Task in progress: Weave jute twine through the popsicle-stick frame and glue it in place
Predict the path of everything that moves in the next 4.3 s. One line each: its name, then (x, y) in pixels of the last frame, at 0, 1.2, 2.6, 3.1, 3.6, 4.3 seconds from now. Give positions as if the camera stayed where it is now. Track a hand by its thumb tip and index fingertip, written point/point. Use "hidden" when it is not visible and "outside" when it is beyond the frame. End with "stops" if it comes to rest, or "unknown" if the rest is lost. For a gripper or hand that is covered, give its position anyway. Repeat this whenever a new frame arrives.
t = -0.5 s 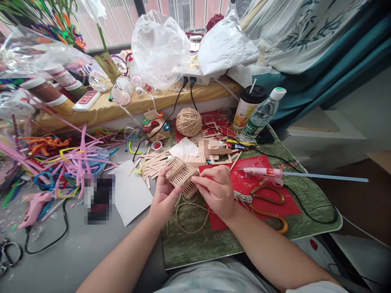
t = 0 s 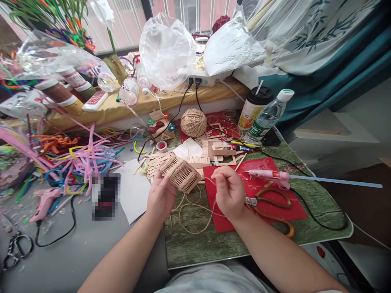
left hand: (168, 175)/(168, 161) (172, 183)/(165, 164) (180, 191)/(173, 176) (178, 186)/(172, 173) (159, 174)/(170, 165) (166, 175)/(170, 164)
right hand: (220, 176)/(215, 181) (206, 180)/(201, 172) (195, 193)/(191, 193) (194, 190)/(192, 188) (206, 173)/(202, 172) (204, 184)/(202, 180)

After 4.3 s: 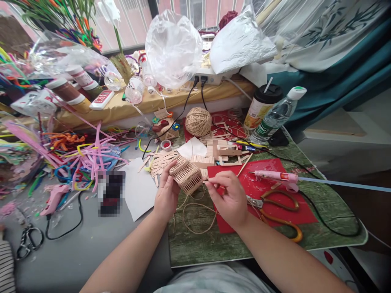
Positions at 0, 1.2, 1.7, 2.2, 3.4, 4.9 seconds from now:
left hand: (171, 174)/(175, 162) (171, 175)/(177, 166) (167, 175)/(177, 161) (179, 184)/(179, 178) (184, 190)/(180, 189) (188, 186)/(180, 186)
right hand: (209, 184)/(207, 179) (201, 188)/(204, 192) (206, 184)/(203, 190) (202, 182)/(202, 183) (201, 185)/(200, 186) (203, 187)/(195, 173)

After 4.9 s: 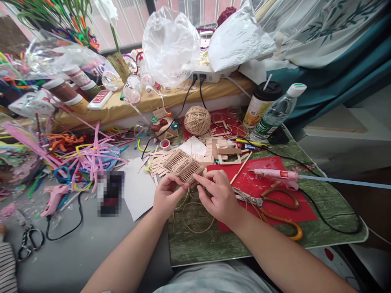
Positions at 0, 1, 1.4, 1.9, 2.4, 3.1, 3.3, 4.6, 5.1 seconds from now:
woven popsicle-stick and jute basket: (184, 168) (190, 182) (192, 183) (189, 186) (189, 186) (184, 184) (184, 183) (182, 182) (185, 183)
loose strand of jute twine: (197, 203) (196, 231) (196, 231) (196, 231) (196, 231) (196, 231) (196, 231) (196, 209) (198, 209)
left hand: (187, 185)/(179, 186) (174, 169)/(182, 165) (175, 171)/(182, 169) (172, 169)/(185, 170) (172, 170)/(182, 165) (185, 188)/(179, 164) (184, 187)/(179, 164) (189, 194)/(181, 172) (194, 198)/(196, 179)
right hand: (202, 186)/(194, 173) (196, 201)/(212, 161) (195, 201)/(204, 164) (187, 215)/(199, 169) (187, 203)/(193, 172) (184, 202)/(193, 171) (184, 202)/(192, 172) (197, 191)/(193, 189) (197, 185)/(198, 188)

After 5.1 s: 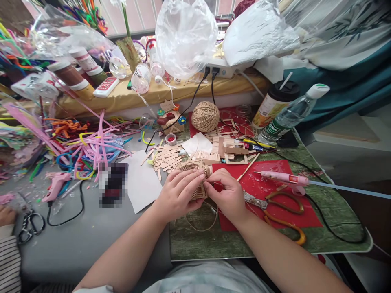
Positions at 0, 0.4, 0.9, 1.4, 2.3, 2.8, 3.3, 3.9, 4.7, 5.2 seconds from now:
woven popsicle-stick and jute basket: (193, 180) (195, 181) (195, 181) (195, 181) (195, 179) (194, 175) (191, 171) (194, 177) (204, 187) (204, 188)
loose strand of jute twine: (203, 207) (204, 207) (205, 206) (205, 206) (204, 205) (204, 203) (202, 202) (201, 229) (185, 208) (180, 209)
left hand: (200, 195)/(206, 176) (202, 197)/(209, 179) (202, 197)/(207, 178) (202, 197)/(204, 176) (203, 196)/(206, 176) (202, 195)/(202, 189) (198, 191)/(193, 188) (193, 188)/(188, 169) (165, 173)/(167, 169) (154, 163)/(157, 172)
right hand: (205, 182)/(206, 185) (207, 182)/(210, 189) (206, 181)/(211, 189) (208, 182)/(210, 187) (209, 185)/(209, 184) (213, 184)/(209, 185) (211, 189)/(204, 186) (201, 191)/(204, 167) (215, 179)/(213, 161) (216, 179)/(210, 163)

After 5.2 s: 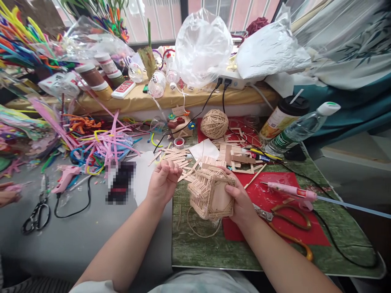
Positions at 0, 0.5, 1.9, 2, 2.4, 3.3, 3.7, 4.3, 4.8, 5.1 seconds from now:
woven popsicle-stick and jute basket: (211, 193) (211, 203) (210, 203) (210, 203) (209, 206) (210, 204) (210, 203) (210, 203) (207, 203) (206, 205)
loose strand of jute twine: (189, 212) (184, 214) (184, 215) (184, 216) (184, 216) (185, 216) (186, 215) (186, 215) (186, 218) (186, 222)
left hand: (166, 164)/(167, 173) (187, 185)/(188, 179) (195, 197)/(192, 191) (196, 197)/(192, 191) (194, 200)/(190, 196) (195, 197)/(193, 193) (194, 196)/(194, 194) (193, 196)/(190, 190) (198, 207)/(195, 198) (195, 207)/(193, 203)
right hand: (224, 185)/(218, 169) (225, 198)/(217, 173) (221, 201)/(218, 173) (221, 201)/(218, 173) (220, 201)/(215, 173) (220, 200)/(215, 173) (219, 200)/(215, 173) (220, 200)/(215, 173) (219, 201)/(214, 173) (216, 203)/(212, 174)

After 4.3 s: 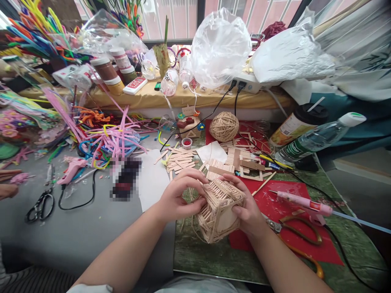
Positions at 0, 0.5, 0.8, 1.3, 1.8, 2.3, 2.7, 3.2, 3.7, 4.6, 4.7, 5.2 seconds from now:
woven popsicle-stick and jute basket: (220, 209) (219, 209) (217, 210) (216, 213) (215, 221) (221, 222) (217, 198) (221, 186) (217, 193) (223, 180) (222, 179) (213, 178)
loose strand of jute twine: (192, 218) (192, 221) (192, 226) (189, 225) (185, 228) (191, 202) (193, 216) (195, 208) (205, 211) stops
left hand: (203, 200)/(202, 194) (211, 213)/(207, 203) (206, 212)/(204, 207) (203, 220)/(209, 195) (200, 228)/(211, 192) (180, 167)/(179, 181) (194, 179)/(187, 180) (186, 163)/(184, 176) (207, 188)/(208, 167) (205, 190)/(204, 160) (206, 195)/(203, 160) (200, 183)/(195, 158)
right hand: (232, 207)/(225, 177) (231, 208)/(225, 177) (227, 209)/(223, 178) (228, 211)/(222, 179) (232, 222)/(219, 180) (244, 220)/(224, 178) (221, 207)/(227, 179) (222, 195)/(236, 174) (214, 210)/(232, 195) (229, 205)/(243, 170) (221, 205)/(245, 172) (218, 202)/(239, 171)

